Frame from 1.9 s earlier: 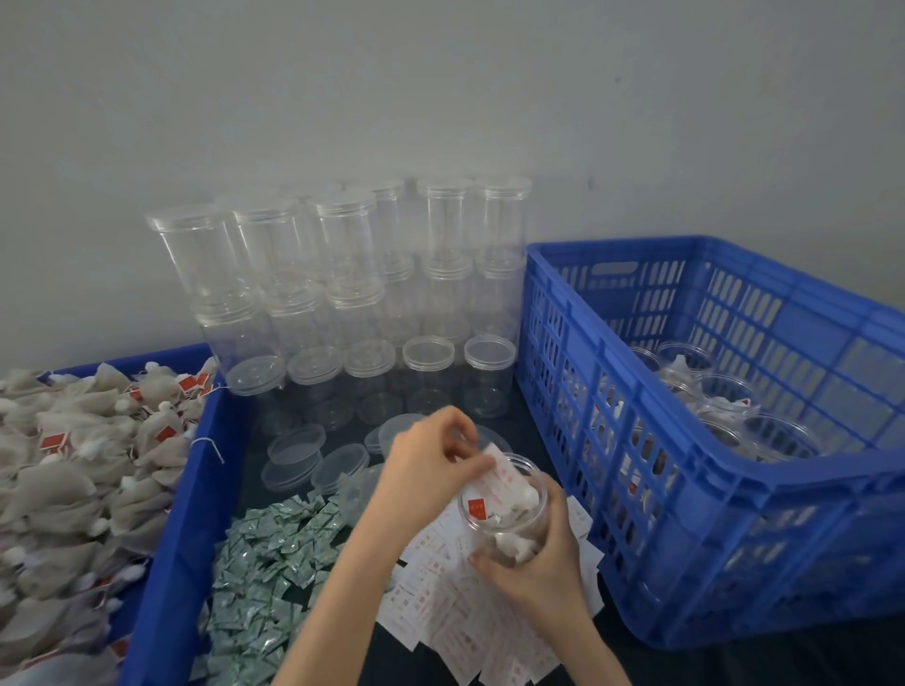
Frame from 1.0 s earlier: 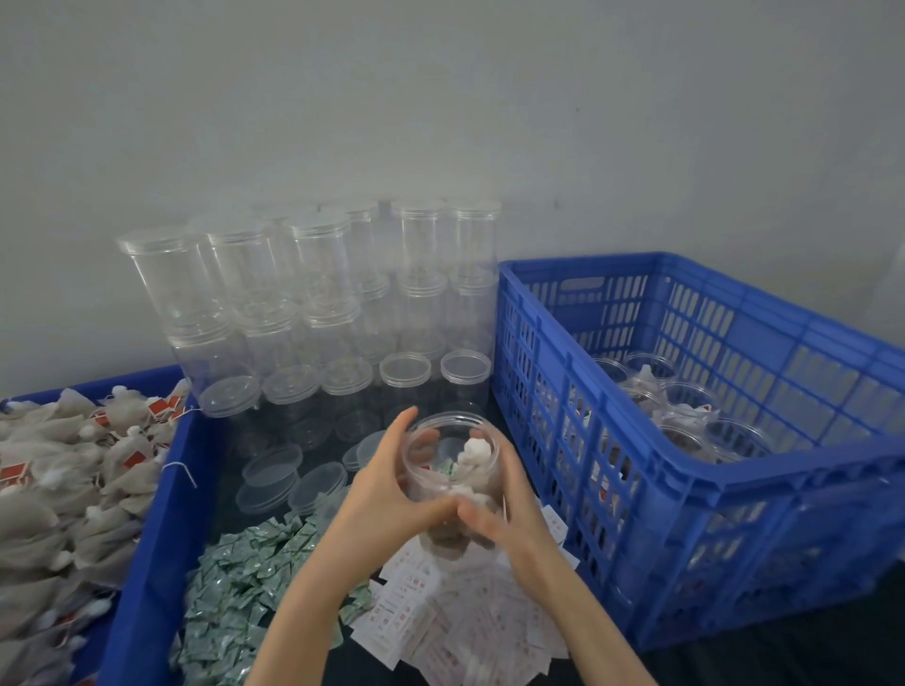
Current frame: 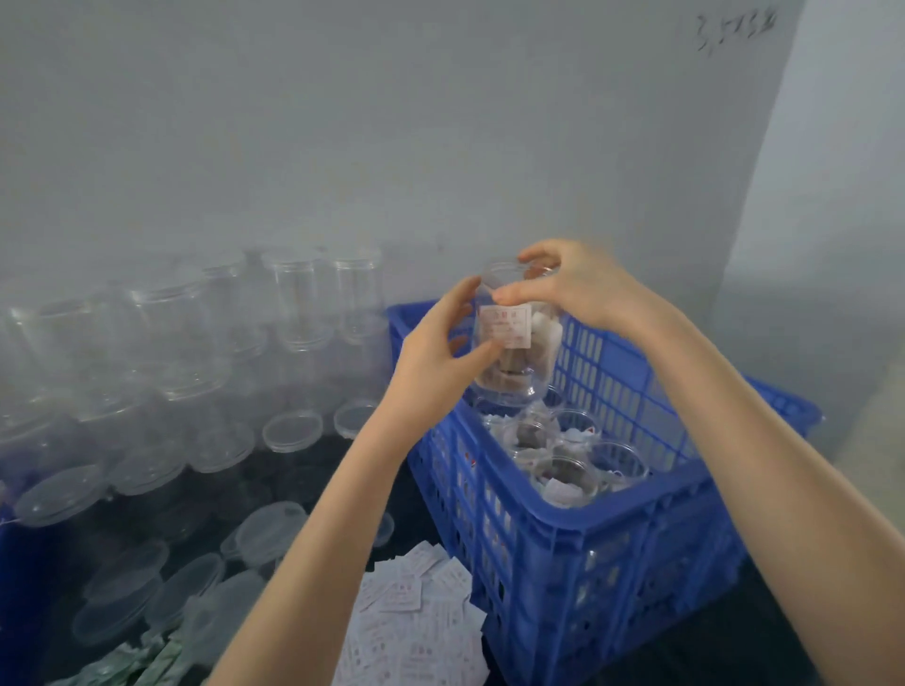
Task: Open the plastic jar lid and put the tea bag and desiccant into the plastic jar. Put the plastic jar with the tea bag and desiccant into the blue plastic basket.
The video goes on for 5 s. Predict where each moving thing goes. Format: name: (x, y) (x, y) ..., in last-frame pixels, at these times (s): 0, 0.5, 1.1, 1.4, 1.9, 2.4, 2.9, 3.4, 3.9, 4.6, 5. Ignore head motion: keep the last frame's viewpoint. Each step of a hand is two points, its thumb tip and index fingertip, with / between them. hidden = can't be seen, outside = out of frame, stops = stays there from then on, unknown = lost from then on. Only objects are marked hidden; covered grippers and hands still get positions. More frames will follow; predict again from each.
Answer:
clear plastic jar: (518, 332) (550, 388) (507, 375) (456, 358) hidden hidden hidden hidden hidden hidden hidden
white paper label: (505, 325) (537, 392) (496, 373) (448, 361) hidden hidden hidden hidden hidden hidden hidden
clear plastic jar: (180, 338) (180, 338) (180, 338) (180, 338) (180, 338) (180, 338) (180, 338) (180, 338) (178, 337) (184, 356) (179, 542)
clear plastic jar lid: (165, 287) (165, 287) (165, 287) (165, 287) (165, 287) (165, 287) (165, 287) (165, 287) (162, 285) (161, 287) (154, 472)
left hand: (500, 338)/(480, 275) (495, 374)/(516, 357) (449, 370)/(473, 366) (425, 378)/(445, 374) (409, 384)/(427, 376) (372, 405)/(389, 397) (267, 445)/(287, 437) (224, 504)/(244, 497) (203, 531)/(221, 522) (156, 470)/(123, 444) (193, 490)/(190, 411)
right hand: (487, 293)/(512, 257) (522, 370)/(544, 345) (477, 359)/(517, 347) (434, 348)/(464, 330) (433, 386)/(432, 378) (426, 387)/(423, 381) (350, 301)/(346, 315) (233, 328)/(268, 305) (144, 333)/(220, 294) (166, 345)/(214, 316) (183, 534)/(185, 465)

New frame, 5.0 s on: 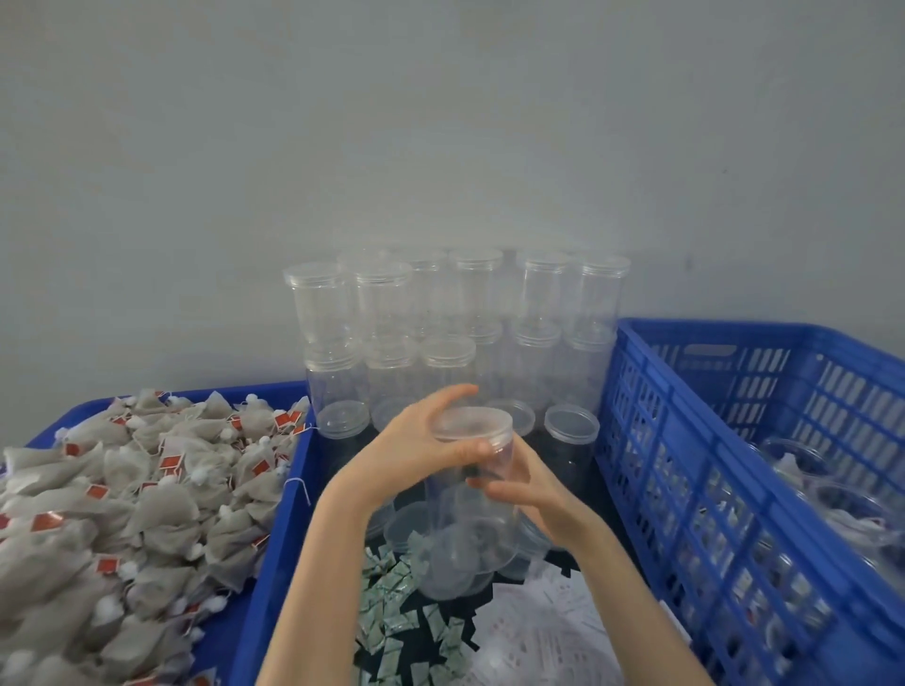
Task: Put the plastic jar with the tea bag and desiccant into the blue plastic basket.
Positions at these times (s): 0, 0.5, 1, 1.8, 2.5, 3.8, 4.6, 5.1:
clear plastic jar: (471, 488) (473, 520) (487, 542) (482, 551) (463, 554) (578, 574) (448, 558) (334, 583)
clear plastic jar lid: (472, 426) (487, 463) (499, 485) (488, 509) (466, 513) (458, 501) hidden hidden
left hand: (503, 450)/(491, 381) (523, 485)/(504, 438) (496, 530)/(460, 407) (522, 534)/(493, 433) (504, 529)/(470, 433) (487, 511)/(442, 473) (403, 461)/(401, 445) (234, 579)/(231, 556)
right hand: (467, 482)/(460, 424) (447, 513)/(465, 462) (468, 561)/(488, 469) (432, 578)/(483, 482) (419, 590)/(469, 490) (523, 576)/(596, 519) (403, 594)/(460, 497) (290, 633)/(345, 518)

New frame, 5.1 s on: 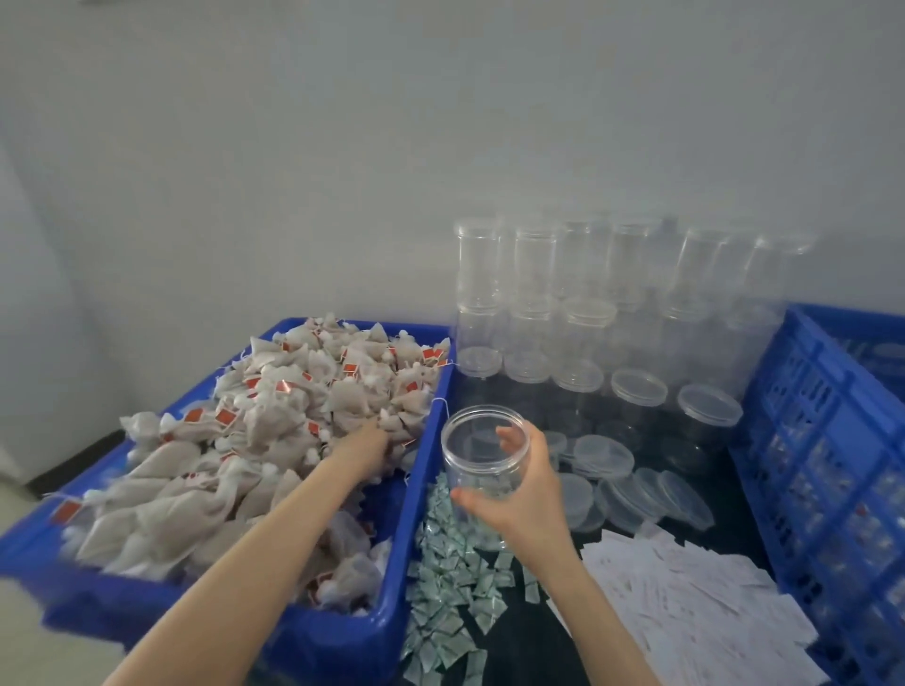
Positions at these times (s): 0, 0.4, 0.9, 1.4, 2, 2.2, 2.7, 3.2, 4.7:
clear plastic jar: (485, 470) (468, 474) (451, 480) (448, 479) (452, 482) (456, 483) (457, 486) (450, 485) (477, 487)
tea bag with red tag: hidden (390, 430) (414, 378) (441, 499) (447, 503) (451, 504) (452, 506) (446, 505) hidden
tea bag with red tag: hidden hidden hidden hidden hidden (388, 483) (387, 472) (436, 383) (484, 500)
left hand: (390, 464)/(388, 448) (383, 458)/(380, 446) (402, 357)/(403, 363) (441, 419)/(449, 419) (346, 415)/(341, 403) (405, 474)/(394, 462) (396, 452)/(382, 451) (423, 350)/(433, 366) (452, 417)/(469, 421)
right hand: (449, 496)/(497, 424) (434, 503)/(482, 429) (416, 510)/(463, 438) (413, 508)/(459, 434) (414, 514)/(463, 438) (420, 516)/(467, 438) (421, 519)/(467, 444) (415, 513)/(464, 442) (439, 517)/(487, 445)

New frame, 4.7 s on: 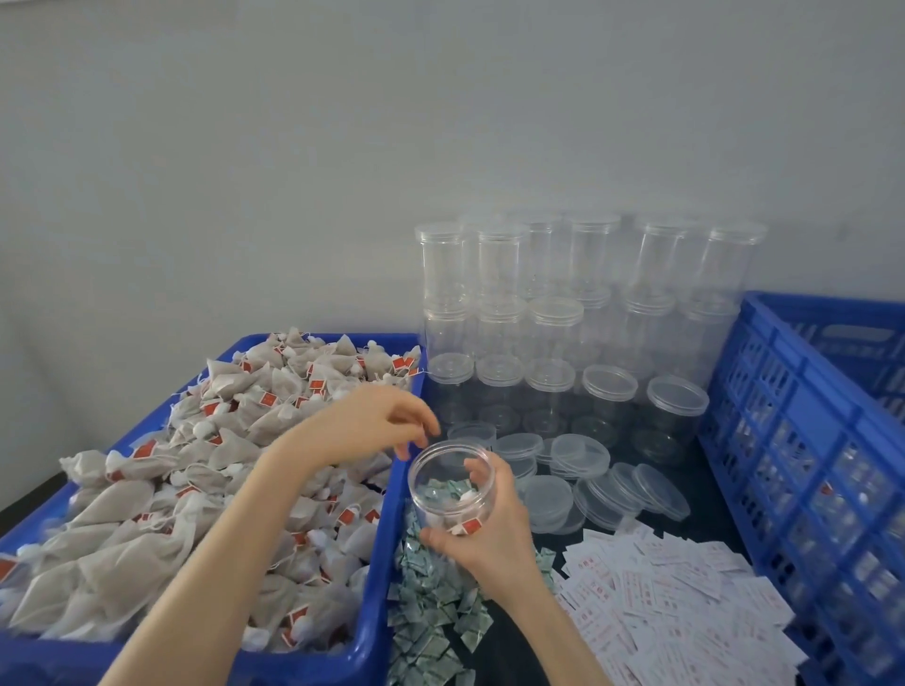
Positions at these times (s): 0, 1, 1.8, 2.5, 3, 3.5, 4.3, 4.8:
clear plastic jar: (452, 502) (450, 509) (456, 509) (460, 510) (459, 512) (465, 513) (512, 516) (571, 514)
tea bag with red tag: (461, 515) (458, 526) (467, 527) (472, 529) (472, 531) hidden hidden hidden
tea bag with red tag: hidden (451, 463) (454, 512) (459, 513) (457, 515) (459, 520) hidden hidden
tea bag with red tag: hidden hidden hidden hidden (359, 459) (480, 472) (519, 515) (581, 514)
left hand: (423, 431)/(441, 434) (434, 443)/(448, 447) (375, 515)/(373, 502) (384, 508)/(387, 497) (357, 430)/(362, 433) (471, 437)/(491, 442) (526, 495)/(526, 515) (480, 546)/(474, 524)
right hand: (415, 537)/(461, 456) (415, 545)/(459, 467) (422, 543)/(465, 466) (425, 546)/(471, 469) (423, 549)/(469, 470) (428, 547)/(474, 471) (470, 548)/(518, 470) (529, 536)/(582, 470)

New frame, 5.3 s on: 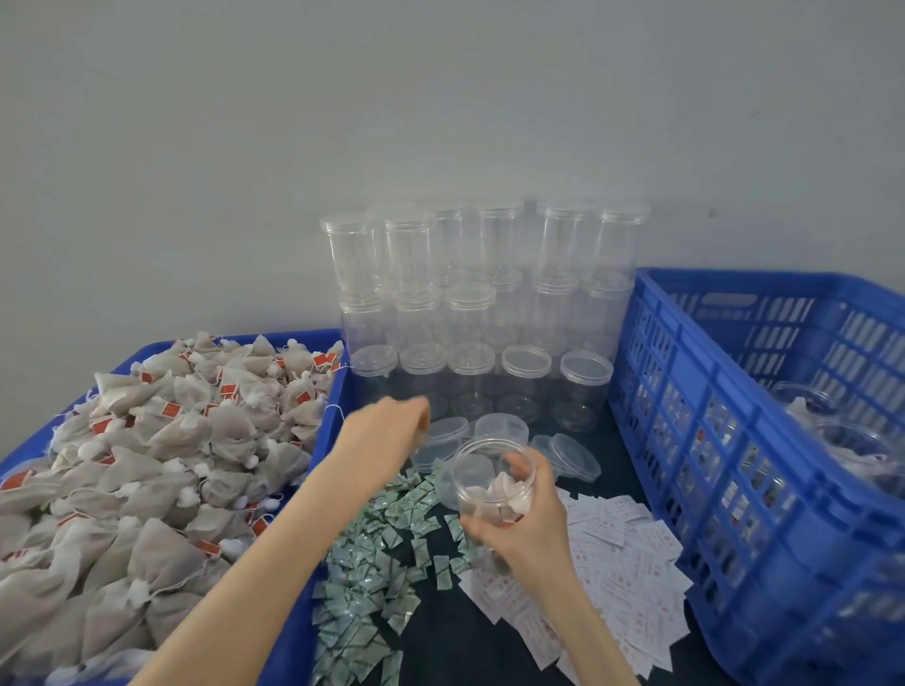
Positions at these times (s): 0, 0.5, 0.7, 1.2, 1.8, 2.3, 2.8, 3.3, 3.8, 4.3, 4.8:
clear plastic jar: (493, 495) (522, 489) (540, 490) (600, 485) (612, 493) (605, 496) (583, 491) (581, 477) (547, 434) (615, 325) (759, 263)
tea bag with red tag: (505, 494) (536, 494) (553, 494) (610, 492) (625, 500) (620, 505) hidden hidden hidden hidden hidden
small green desiccant packet: (421, 433) (519, 464) (537, 476) (595, 476) (609, 486) (603, 489) hidden hidden hidden hidden hidden
white paper label: hidden hidden hidden (536, 532) (548, 525) (540, 520) (577, 474) (578, 461) (548, 416) (601, 303) (760, 234)
left hand: (411, 431)/(422, 426) (512, 466)/(518, 454) (525, 449)/(531, 446) (525, 545)/(519, 530) (547, 539)/(537, 530) (528, 516)/(518, 515) (578, 465)/(571, 446) (585, 487)/(568, 400) (557, 458)/(549, 371) (624, 314)/(579, 247) (775, 249)/(756, 218)
right hand: (455, 525)/(499, 454) (478, 527)/(527, 441) (495, 521)/(539, 449) (555, 508)/(613, 450) (568, 517)/(626, 459) (560, 520)/(620, 462) (540, 520)/(588, 457) (534, 501)/(594, 431) (510, 429)/(559, 355) (572, 289)/(611, 240) (726, 228)/(763, 202)

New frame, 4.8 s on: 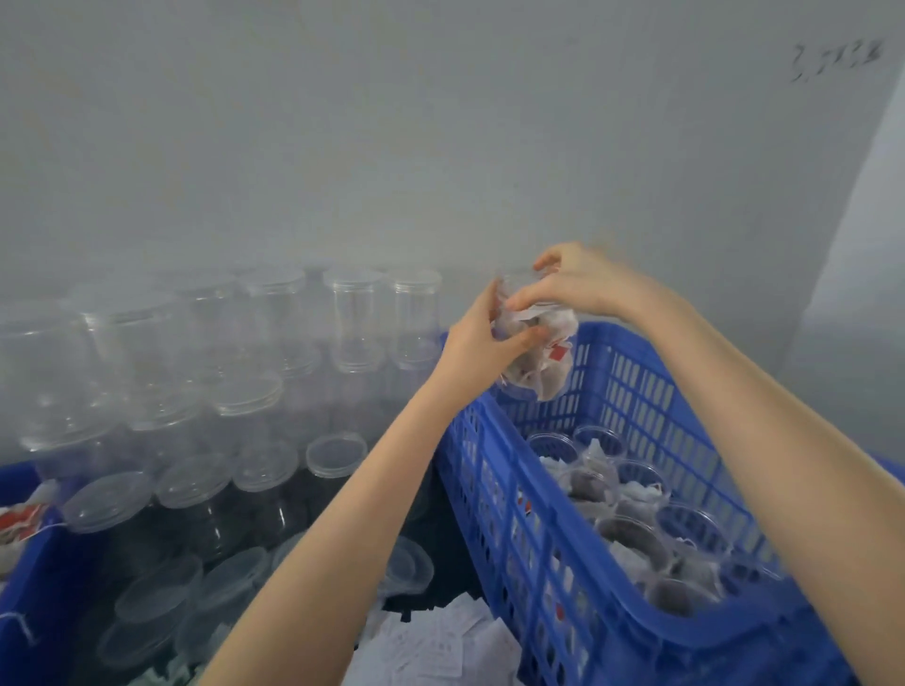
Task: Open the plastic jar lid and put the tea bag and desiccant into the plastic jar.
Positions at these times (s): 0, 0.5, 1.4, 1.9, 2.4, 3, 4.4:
clear plastic jar: (534, 339) (537, 381) (521, 412) hidden hidden hidden hidden
white paper label: (530, 311) (532, 370) hidden hidden hidden hidden hidden
clear plastic jar with lid: (254, 431) (254, 431) (254, 431) (254, 431) (254, 431) (254, 431) (240, 506)
left hand: (543, 328)/(524, 296) (486, 367)/(502, 352) (402, 441)/(421, 430) (376, 464)/(394, 457) (314, 477)/(332, 469) (228, 577)/(251, 569) (196, 538)/(120, 481)
right hand: (500, 308)/(530, 278) (518, 357)/(546, 356) (500, 414)/(525, 383) (501, 430)/(526, 399) (465, 322)/(478, 337) (238, 424)/(299, 378) (210, 553)/(254, 465)

